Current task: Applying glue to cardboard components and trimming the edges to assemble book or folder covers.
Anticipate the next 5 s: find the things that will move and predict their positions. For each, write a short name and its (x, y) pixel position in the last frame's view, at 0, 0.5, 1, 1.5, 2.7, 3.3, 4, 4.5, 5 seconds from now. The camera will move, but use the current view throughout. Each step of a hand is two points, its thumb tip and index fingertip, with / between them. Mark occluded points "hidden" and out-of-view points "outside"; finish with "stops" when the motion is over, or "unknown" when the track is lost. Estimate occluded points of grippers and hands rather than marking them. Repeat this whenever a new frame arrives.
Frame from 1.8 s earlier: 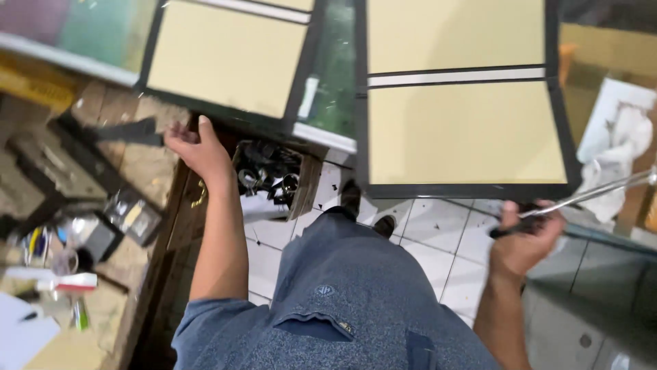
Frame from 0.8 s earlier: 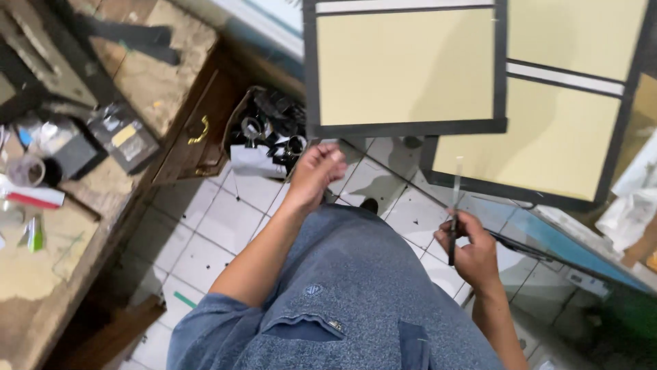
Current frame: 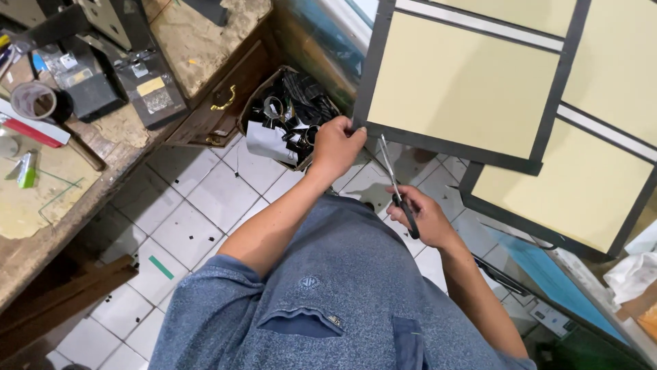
black-handled scissors: (396, 189) (375, 160) (373, 159) (372, 158) (465, 216) (456, 215) (430, 246) (434, 237) (462, 213)
yellow cover with black border: (478, 27) (480, 26) (480, 24) (479, 24) (466, 23) (443, 39) (458, 62) (454, 48) (452, 46)
left hand: (363, 132)/(356, 137) (355, 131)/(356, 136) (356, 130)/(358, 137) (354, 132)/(357, 138) (432, 152)/(451, 144) (473, 179)/(503, 179) (476, 203)/(478, 201) (469, 191)/(524, 186) (452, 174)/(494, 183)
right hand: (390, 212)/(389, 190) (374, 181)/(367, 164) (369, 180)/(364, 160) (369, 180)/(364, 161) (452, 249)/(449, 219) (428, 206)/(449, 200) (406, 242)/(422, 235) (414, 246)/(423, 233) (445, 220)/(448, 208)

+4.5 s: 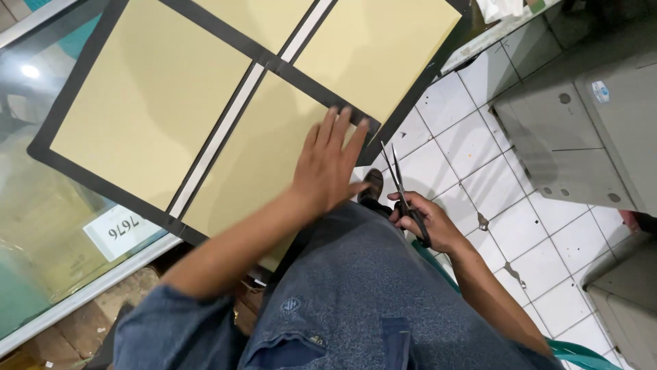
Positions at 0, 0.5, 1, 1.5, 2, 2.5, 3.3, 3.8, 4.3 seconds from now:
black-handled scissors: (400, 191) (382, 164) (380, 161) (379, 164) (431, 141) outside (332, 55) (298, 86) hidden
yellow cover with black border: (217, 141) (216, 141) (220, 143) (223, 145) (190, 141) (191, 120) (166, 111) (162, 82) (162, 82)
left hand: (358, 168)/(367, 118) (339, 178)/(356, 146) (344, 182)/(359, 148) (347, 183)/(361, 153) (315, 176)/(322, 134) (311, 131)/(317, 87) (277, 180)/(253, 158) (269, 204)/(275, 204) (382, 325)/(382, 321)
right hand: (402, 220)/(394, 198) (384, 188)/(374, 171) (379, 182)/(370, 166) (373, 187)/(370, 172) (412, 138)/(435, 120) (426, 11)/outside (353, 78)/(344, 36) (317, 110)/(295, 92) (357, 306)/(339, 315)

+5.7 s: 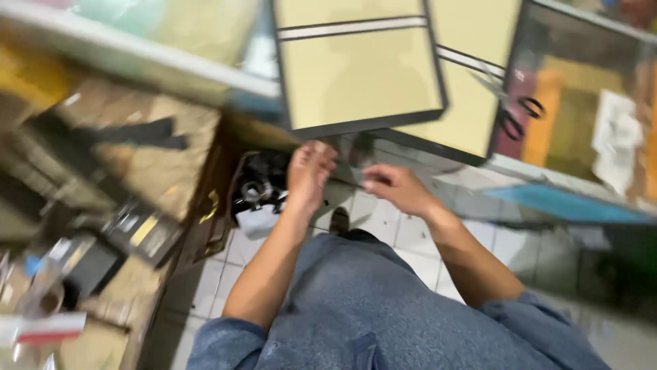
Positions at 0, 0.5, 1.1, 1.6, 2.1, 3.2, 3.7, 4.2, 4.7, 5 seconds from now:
black-handled scissors: (506, 100) (520, 93) (558, 101) stops
yellow cover with black border: (352, 28) (340, 41) (366, 36) (361, 24) (336, 20) (336, 20) (336, 20) (332, 13) outside outside
yellow cover with black border: (464, 62) (464, 62) (464, 62) (485, 58) (479, 58) (488, 50) (459, 66) (433, 83) (436, 70) (444, 61)
crumpled white cloth: (619, 152) (619, 152) (619, 152) (619, 152) (631, 138) (530, 144) (593, 154) (609, 143) stops
left hand: (316, 147)/(315, 149) (327, 117)/(327, 127) (347, 108)/(347, 112) (331, 92)/(327, 98) (353, 156)/(360, 162) (421, 150)/(431, 163) (347, 145)/(362, 161) (357, 147)/(357, 144) (334, 129)/(330, 129) (250, 86)/(242, 92)
right hand: (370, 186)/(365, 171) (511, 121)/(521, 100) (442, 162)/(455, 138) (486, 164)/(522, 142) (635, 156)/(642, 153) (508, 151)/(508, 157) (601, 124)/(613, 113) (343, 121)/(332, 89) (344, 84)/(331, 71) (344, 87)/(335, 64)

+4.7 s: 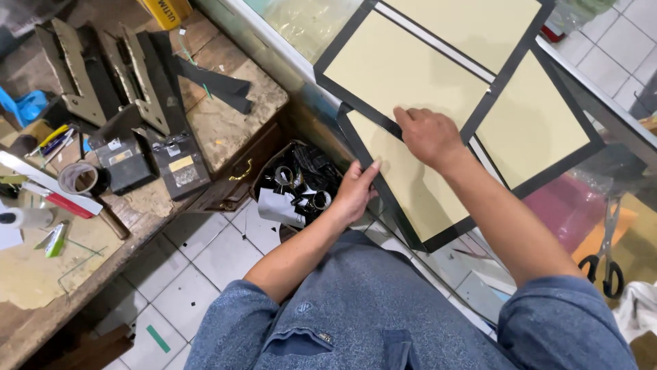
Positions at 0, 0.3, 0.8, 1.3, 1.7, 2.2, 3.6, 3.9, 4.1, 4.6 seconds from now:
yellow cover with black border: (435, 43) (438, 45) (443, 44) (443, 44) (436, 79) (446, 64) (459, 136) (400, 155) (273, 175) outside
left hand: (377, 162)/(373, 160) (326, 90)/(317, 92) (339, 135)/(331, 128) (343, 114)/(338, 115) (330, 87)/(317, 91) (341, 62)/(327, 66) (403, 185)/(393, 158) (310, 227)/(310, 187) outside/(77, 309) outside
right hand: (406, 128)/(401, 112) (404, 131)/(406, 108) (566, 215)/(584, 206) (478, 152)/(480, 133) (444, 144)/(437, 131) (440, 144)/(433, 130) unknown

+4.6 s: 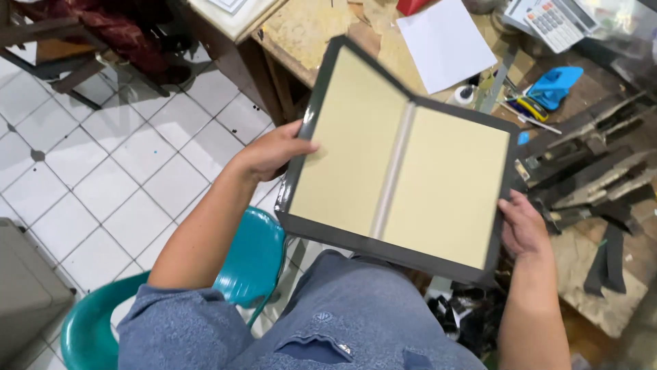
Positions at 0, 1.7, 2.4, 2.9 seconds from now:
yellow cover with black border: (394, 171) (336, 35) (329, 35) (317, 21)
yellow cover with black border: hidden hidden (394, 86) (374, 45)
left hand: (312, 148)/(318, 126) outside/(273, 2) (271, 5)/(270, 5) outside

